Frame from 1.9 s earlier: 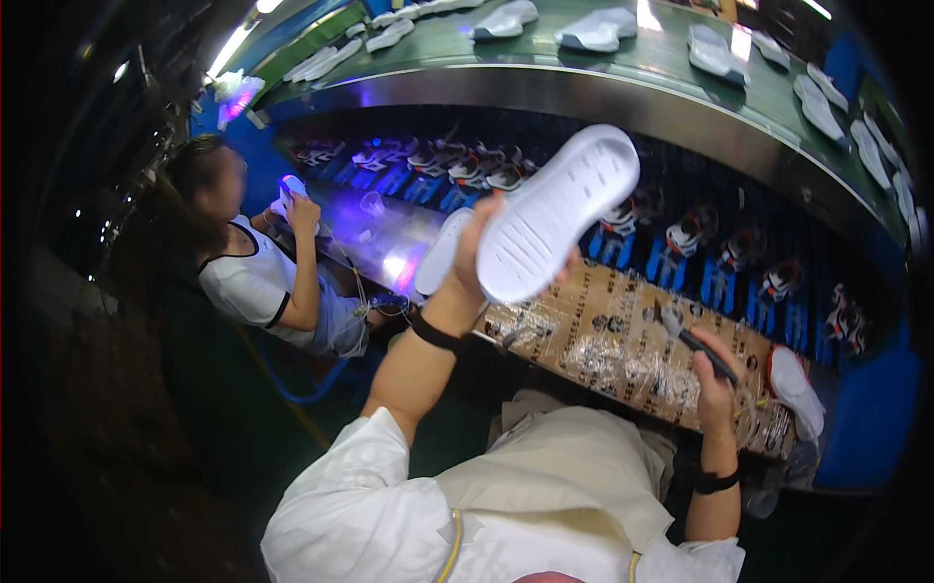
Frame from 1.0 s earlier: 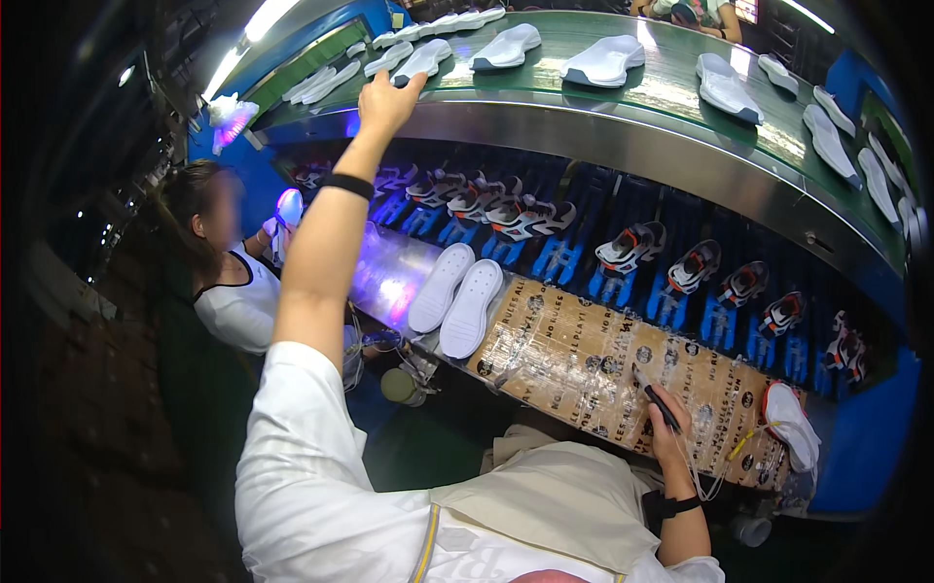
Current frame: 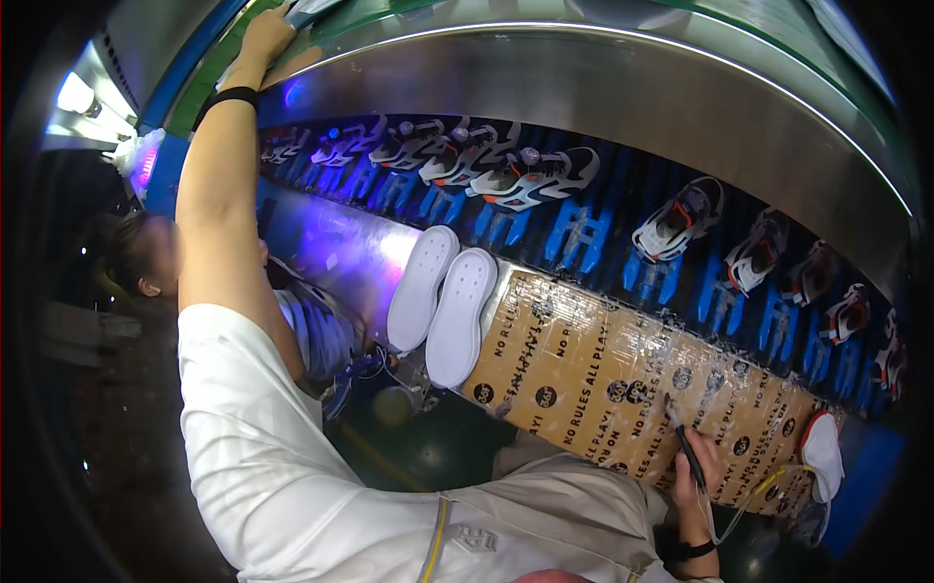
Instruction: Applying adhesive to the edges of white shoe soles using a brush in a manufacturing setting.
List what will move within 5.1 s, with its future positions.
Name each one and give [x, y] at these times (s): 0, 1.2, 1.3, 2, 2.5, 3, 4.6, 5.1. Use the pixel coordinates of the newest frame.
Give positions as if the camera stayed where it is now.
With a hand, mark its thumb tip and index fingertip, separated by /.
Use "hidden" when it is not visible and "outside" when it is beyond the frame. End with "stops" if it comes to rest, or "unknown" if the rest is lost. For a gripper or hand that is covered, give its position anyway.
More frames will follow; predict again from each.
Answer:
white shoe sole: [309, 10] [480, 258] [539, 328] [619, 419] [608, 426] [586, 417] [671, 391] [614, 366]
black glue brush with tube: [686, 446] [715, 430] [723, 437] [649, 459] [633, 482] [616, 490] [645, 511] [626, 526]
left hand: [292, 21]/[284, 5] [477, 263]/[500, 228] [537, 332]/[574, 288] [578, 377]/[643, 369] [566, 380]/[635, 374] [532, 368]/[618, 370] [750, 376]/[718, 362] [658, 319]/[665, 332]
right hand: [680, 454]/[690, 431] [706, 429]/[706, 413] [715, 433]/[713, 415] [643, 468]/[645, 444] [628, 482]/[626, 463] [606, 501]/[606, 481] [621, 529]/[606, 518] [622, 529]/[608, 517]

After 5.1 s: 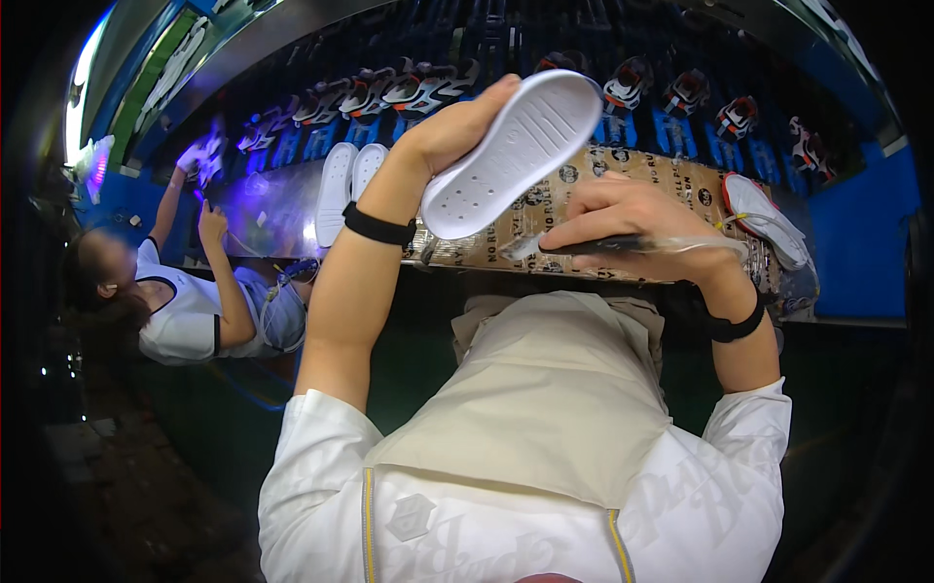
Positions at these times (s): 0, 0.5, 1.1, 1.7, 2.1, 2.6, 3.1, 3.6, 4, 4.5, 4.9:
white shoe sole: [512, 154] [479, 232] [518, 192] [518, 187] [494, 161] [476, 122] [516, 126] [539, 151] [535, 151] [508, 170] [428, 169]
black glue brush with tube: [581, 246] [601, 197] [544, 253] [553, 188] [545, 253] [561, 232] [563, 242] [562, 263] [570, 228] [602, 196] [615, 183]
left hand: [516, 82]/[541, 116] [401, 210]/[480, 210] [487, 197]/[533, 182] [480, 187]/[524, 169] [455, 168]/[513, 143] [429, 130]/[509, 103] [460, 105]/[539, 109] [502, 115]/[554, 141] [498, 120]/[544, 147] [477, 148]/[519, 162] [390, 167]/[444, 145]
right hand: [582, 258]/[555, 234] [594, 203]/[585, 189] [542, 255]/[535, 242] [539, 213]/[529, 186] [539, 259]/[520, 237] [544, 266]/[524, 240] [555, 261]/[534, 230] [563, 276]/[537, 260] [562, 253]/[538, 232] [591, 221]/[571, 191] [608, 194]/[602, 173]

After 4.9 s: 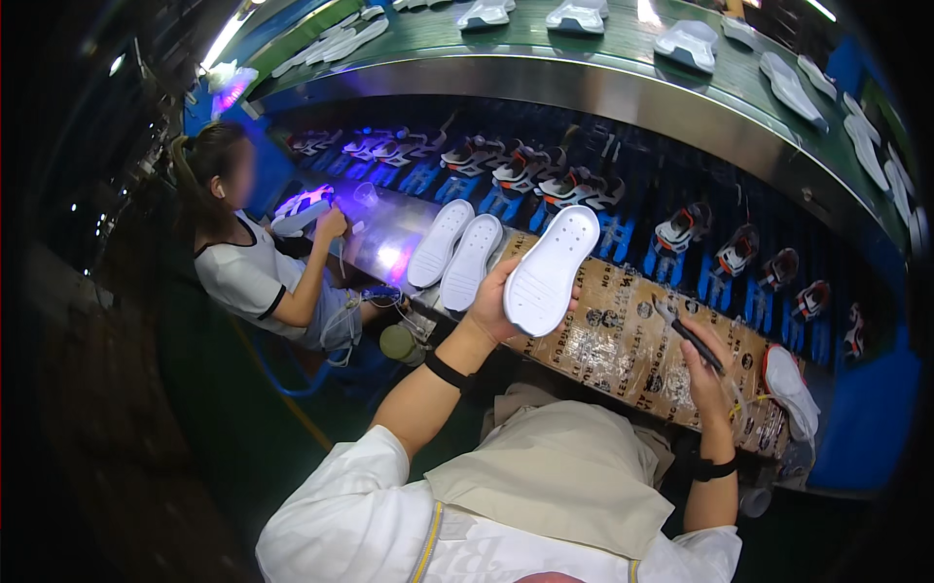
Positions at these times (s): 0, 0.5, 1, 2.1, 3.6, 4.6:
white shoe sole: [552, 270] [534, 274] [542, 301] [384, 28] stops
black glue brush with tube: [692, 338] [678, 347] [676, 346] [677, 348] [685, 340] [646, 365]
left hand: [519, 252]/[569, 253] [501, 267]/[551, 267] [512, 301]/[558, 300] [411, 77]/[434, 76] [582, 350]/[588, 316] [559, 486]/[559, 476]
right hand: [683, 346]/[685, 327] [672, 350]/[675, 334] [669, 350]/[674, 334] [671, 351]/[676, 335] [669, 357]/[681, 330] [615, 377]/[605, 377]

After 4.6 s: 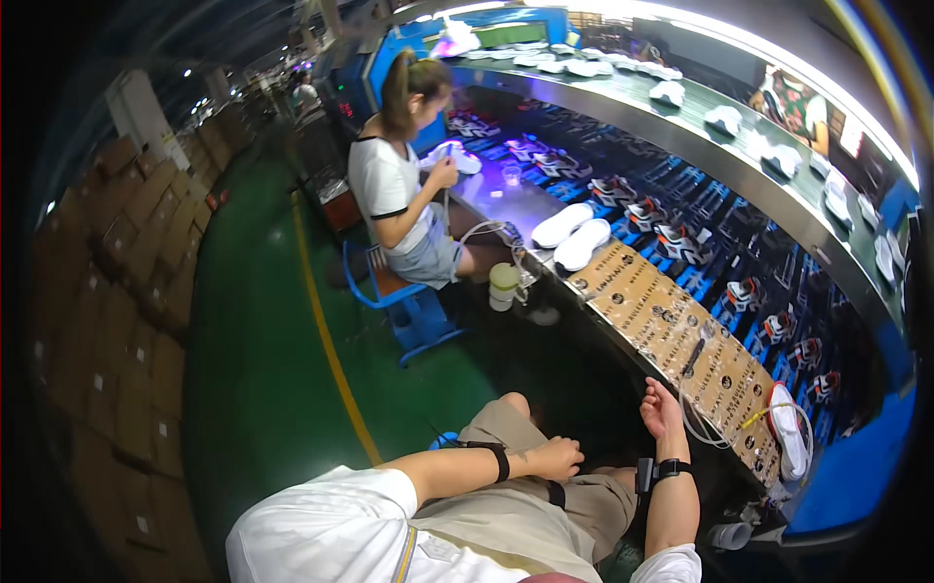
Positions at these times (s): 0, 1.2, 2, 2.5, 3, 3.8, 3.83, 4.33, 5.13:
left hand: [575, 467]/[577, 460] [542, 471]/[542, 472] [547, 478]/[545, 476] [558, 472]/[559, 461] [550, 470]/[549, 465] [554, 467]/[548, 467] [555, 467]/[548, 468] [554, 467]/[549, 468] [543, 472]/[543, 469]
right hand: [658, 380]/[650, 379] [529, 394]/[528, 405] [545, 518]/[544, 493] [553, 511]/[560, 489] [546, 504]/[561, 479] [533, 504]/[542, 487] [529, 508]/[537, 492] [555, 505]/[549, 495] [655, 560]/[626, 546]

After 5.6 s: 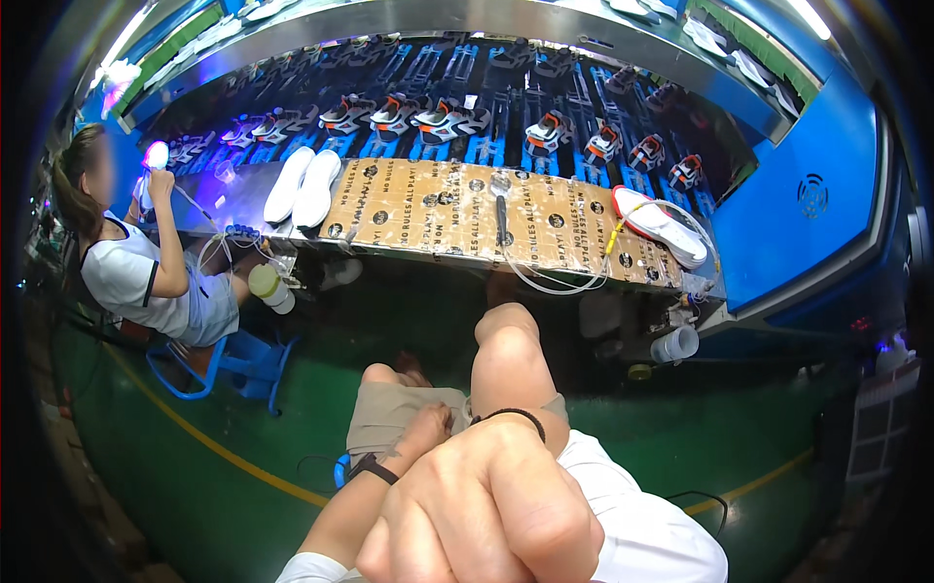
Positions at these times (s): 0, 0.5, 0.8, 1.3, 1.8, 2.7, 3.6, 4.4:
left hand: [448, 428]/[446, 424] [447, 430]/[446, 426] [444, 424]/[445, 422] [459, 420]/[459, 417] [458, 420]/[455, 417] [459, 419]/[456, 417] [462, 421]/[458, 422] outside

